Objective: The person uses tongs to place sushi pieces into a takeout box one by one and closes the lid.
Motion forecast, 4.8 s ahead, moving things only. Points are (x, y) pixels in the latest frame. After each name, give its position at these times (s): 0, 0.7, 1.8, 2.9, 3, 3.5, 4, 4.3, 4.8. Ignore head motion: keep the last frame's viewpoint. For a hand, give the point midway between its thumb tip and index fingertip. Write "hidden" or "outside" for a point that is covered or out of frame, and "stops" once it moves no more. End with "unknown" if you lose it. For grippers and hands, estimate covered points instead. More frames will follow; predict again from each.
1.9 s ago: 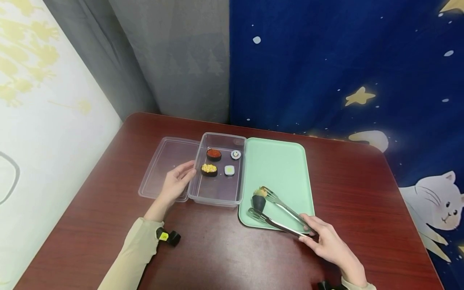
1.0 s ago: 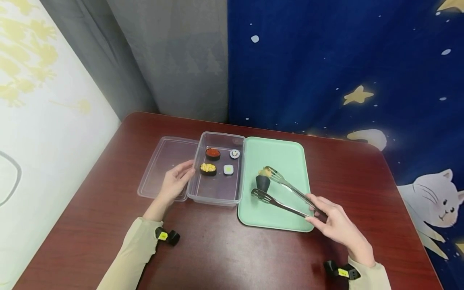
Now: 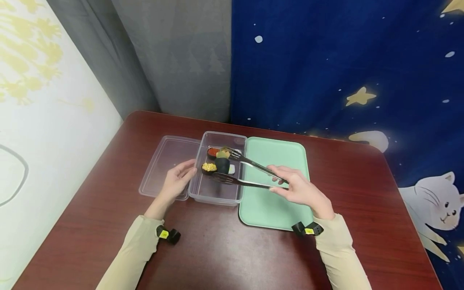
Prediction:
metal tongs: (254, 175) (245, 180) (238, 177) (240, 177) (241, 177) (246, 170) (265, 162) (281, 160) (312, 168)
cone-shaped seaweed sushi hand roll: (223, 163) (215, 175) (212, 186) (209, 184) (208, 184) (205, 190) stops
right hand: (265, 180) (253, 180) (241, 173) (243, 174) (244, 173) (255, 170) (276, 166) (292, 168) (320, 179)

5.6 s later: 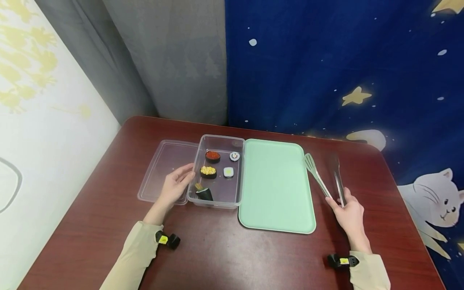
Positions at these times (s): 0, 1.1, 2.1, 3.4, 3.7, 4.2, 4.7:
metal tongs: (330, 184) (332, 192) (332, 197) stops
left hand: (190, 170) (190, 170) (176, 165) (129, 175) (132, 173) (137, 171) (140, 168)
right hand: (332, 195) (334, 197) (310, 174) (166, 176) (153, 183) (161, 187) (166, 180)

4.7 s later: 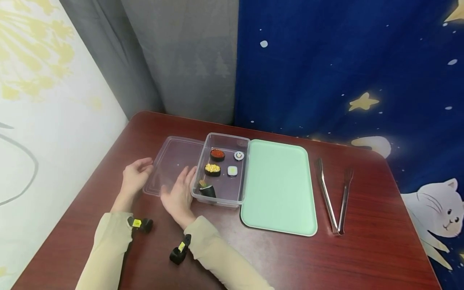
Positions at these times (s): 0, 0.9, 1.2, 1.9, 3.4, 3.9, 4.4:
clear plastic lid: (175, 167) (159, 170) (148, 169) (140, 154) (121, 135) (127, 125) (158, 117)
left hand: (146, 163) (128, 165) (119, 166) (107, 155) unknown
right hand: (171, 176) (166, 175) (168, 170) (163, 154) (156, 129) (161, 121) (188, 117)

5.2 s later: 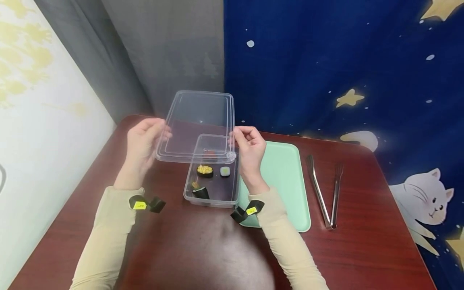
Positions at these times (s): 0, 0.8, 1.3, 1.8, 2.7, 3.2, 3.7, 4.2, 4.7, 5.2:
clear plastic lid: hidden (217, 153) (215, 164) (215, 166) stops

